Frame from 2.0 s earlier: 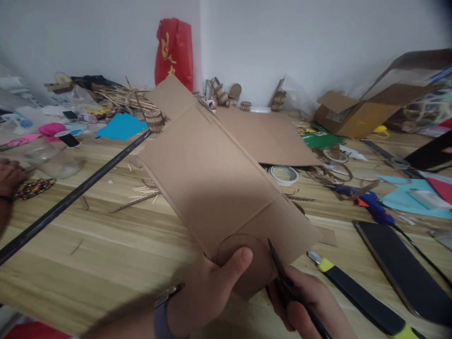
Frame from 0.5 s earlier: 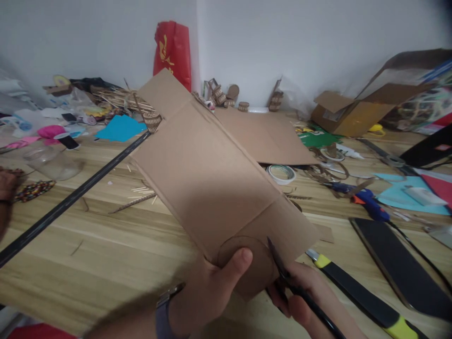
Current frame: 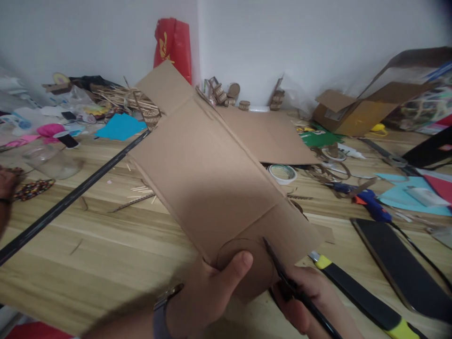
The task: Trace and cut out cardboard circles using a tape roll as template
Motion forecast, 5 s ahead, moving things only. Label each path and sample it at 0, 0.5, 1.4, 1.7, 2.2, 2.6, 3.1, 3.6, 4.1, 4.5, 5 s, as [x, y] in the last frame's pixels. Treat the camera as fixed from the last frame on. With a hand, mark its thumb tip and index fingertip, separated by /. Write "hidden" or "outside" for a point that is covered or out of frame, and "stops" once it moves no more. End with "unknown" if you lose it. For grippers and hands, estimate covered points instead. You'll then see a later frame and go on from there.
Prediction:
brown cardboard piece with flaps: [214, 179] [215, 174] [220, 179] [220, 181] [202, 171] [226, 189] [214, 179] [229, 179] [236, 179] [237, 177] [237, 173]
black scissors: [285, 281] [289, 285] [291, 286] [291, 286] [314, 256] [325, 260] [347, 240] [306, 277] [286, 268] stops
cardboard circle: [244, 266] [246, 269] [250, 276] [249, 274] [228, 235] [247, 259] [239, 246] [242, 250] [247, 260] stops
left hand: [249, 248]/[249, 242] [250, 250]/[250, 249] [258, 260]/[260, 248] [258, 257]/[262, 249] [231, 217]/[232, 211] [258, 242]/[264, 236] [247, 232]/[251, 229] [251, 240]/[249, 228] [257, 251]/[258, 239] stops
right hand: [289, 315]/[293, 315] [284, 307]/[290, 322] unknown

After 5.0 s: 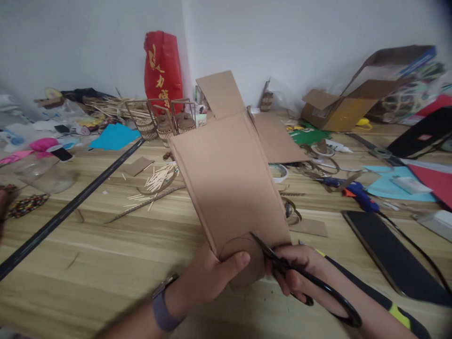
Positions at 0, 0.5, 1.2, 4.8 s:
brown cardboard piece with flaps: [228, 175] [228, 177] [231, 174] [167, 244]
black scissors: [280, 265] [282, 267] [279, 269] [258, 264]
cardboard circle: [242, 262] [242, 262] [244, 269] [261, 217]
left hand: [251, 252]/[253, 240] [252, 251]/[255, 239] [249, 251]/[253, 236] [226, 248]/[223, 244]
right hand: [283, 271]/[265, 279] [265, 278]/[267, 282] [275, 294]/[271, 286] [275, 286]/[234, 282]

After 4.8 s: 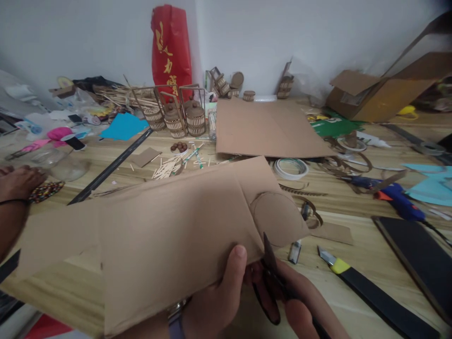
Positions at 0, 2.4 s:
right hand: [301, 315]/[244, 289] [284, 302]/[262, 307]

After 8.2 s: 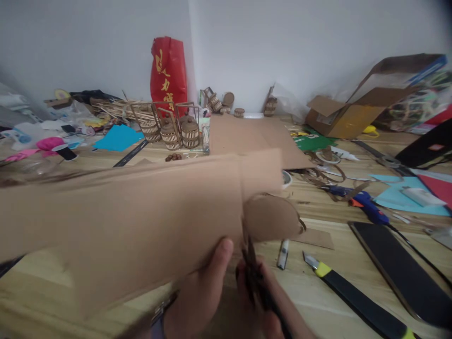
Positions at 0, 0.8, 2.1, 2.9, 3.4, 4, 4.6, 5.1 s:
brown cardboard piece with flaps: [155, 224] [192, 200] [226, 193] [240, 214] [243, 221] [242, 221] [249, 218] [249, 219]
black scissors: [254, 275] [323, 244] hidden [304, 289] [296, 291] [290, 287] [289, 282] [288, 281]
cardboard circle: [272, 218] [268, 244] [242, 270] [245, 292] [251, 300] [250, 300] [251, 288] [253, 291]
left hand: [222, 238]/[222, 236] [229, 238]/[232, 234] [246, 250]/[242, 233] [256, 267]/[252, 246] [262, 276]/[259, 257] [262, 276]/[258, 257] [262, 267]/[261, 260] [263, 272]/[264, 262]
right hand: [246, 277]/[226, 283] [285, 238]/[295, 232] unknown

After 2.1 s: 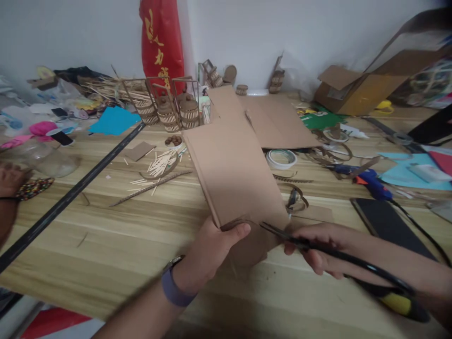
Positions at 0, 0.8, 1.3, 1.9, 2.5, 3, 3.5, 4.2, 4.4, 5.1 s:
brown cardboard piece with flaps: [232, 169] [247, 190] [250, 196] [249, 196] [256, 193] [256, 194] [255, 193] [260, 195] [254, 196] [254, 196]
black scissors: hidden [316, 260] [302, 260] [293, 256] [296, 252] [297, 251] [294, 249] [303, 261] [293, 258] [285, 302]
cardboard circle: [247, 242] [250, 260] [256, 267] [255, 267] [256, 257] [257, 260] [254, 256] [253, 260] [278, 314] [215, 259]
left hand: [250, 225]/[246, 210] [260, 239]/[256, 222] [267, 247]/[262, 231] [266, 247]/[261, 231] [267, 239]/[265, 234] [268, 243]/[267, 236] [267, 240]/[269, 237] [266, 244]/[265, 239] [300, 305]/[296, 297] [205, 216]/[202, 207]

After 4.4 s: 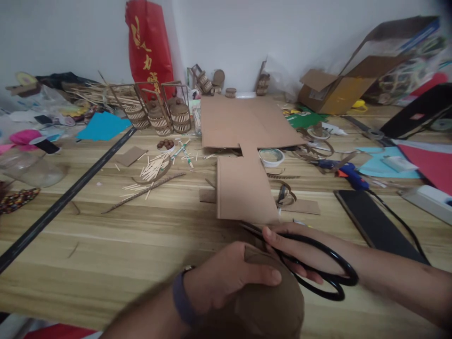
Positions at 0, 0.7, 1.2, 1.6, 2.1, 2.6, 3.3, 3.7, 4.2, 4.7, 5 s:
brown cardboard piece with flaps: [244, 188] [244, 188] [235, 181] [221, 197] [216, 194] [219, 194] [225, 195] [230, 197] [231, 203] [240, 208] [244, 208]
black scissors: [272, 241] [277, 290] [281, 289] [284, 248] [287, 251] [287, 251] [287, 251] [287, 251] [280, 243] [297, 231] [309, 224]
cardboard circle: [270, 301] [213, 256] [186, 235] stops
thin white tape roll: hidden hidden hidden [241, 179] [243, 179] [246, 212] [232, 225] [234, 228] [229, 236] [243, 243] [267, 235]
black and white marker pen: hidden [283, 215] [283, 215] [283, 215] [283, 215] [283, 215] [283, 215] [283, 215] [283, 215] [284, 203] [285, 197]
black and yellow utility knife: [343, 254] [343, 254] [343, 254] [343, 254] [343, 254] [343, 254] [343, 254] [343, 254] [343, 254] [363, 258] [379, 262]
left hand: [289, 291]/[287, 285] [200, 217]/[197, 208] [213, 190]/[199, 198] [199, 204]/[186, 212] [195, 201]/[184, 210] [200, 203]/[189, 210] [204, 204]/[197, 210] [208, 205]/[203, 208] [206, 208]/[205, 205] [216, 214]/[211, 213] [230, 226]/[223, 226]
right hand: [258, 229]/[279, 264] [297, 312]/[268, 276] [294, 307]/[262, 276] [291, 263]/[275, 241] [242, 190]/[241, 186] [263, 224]/[253, 228] [249, 237]/[240, 240] [257, 244]/[240, 245] [287, 261]/[275, 250] unknown

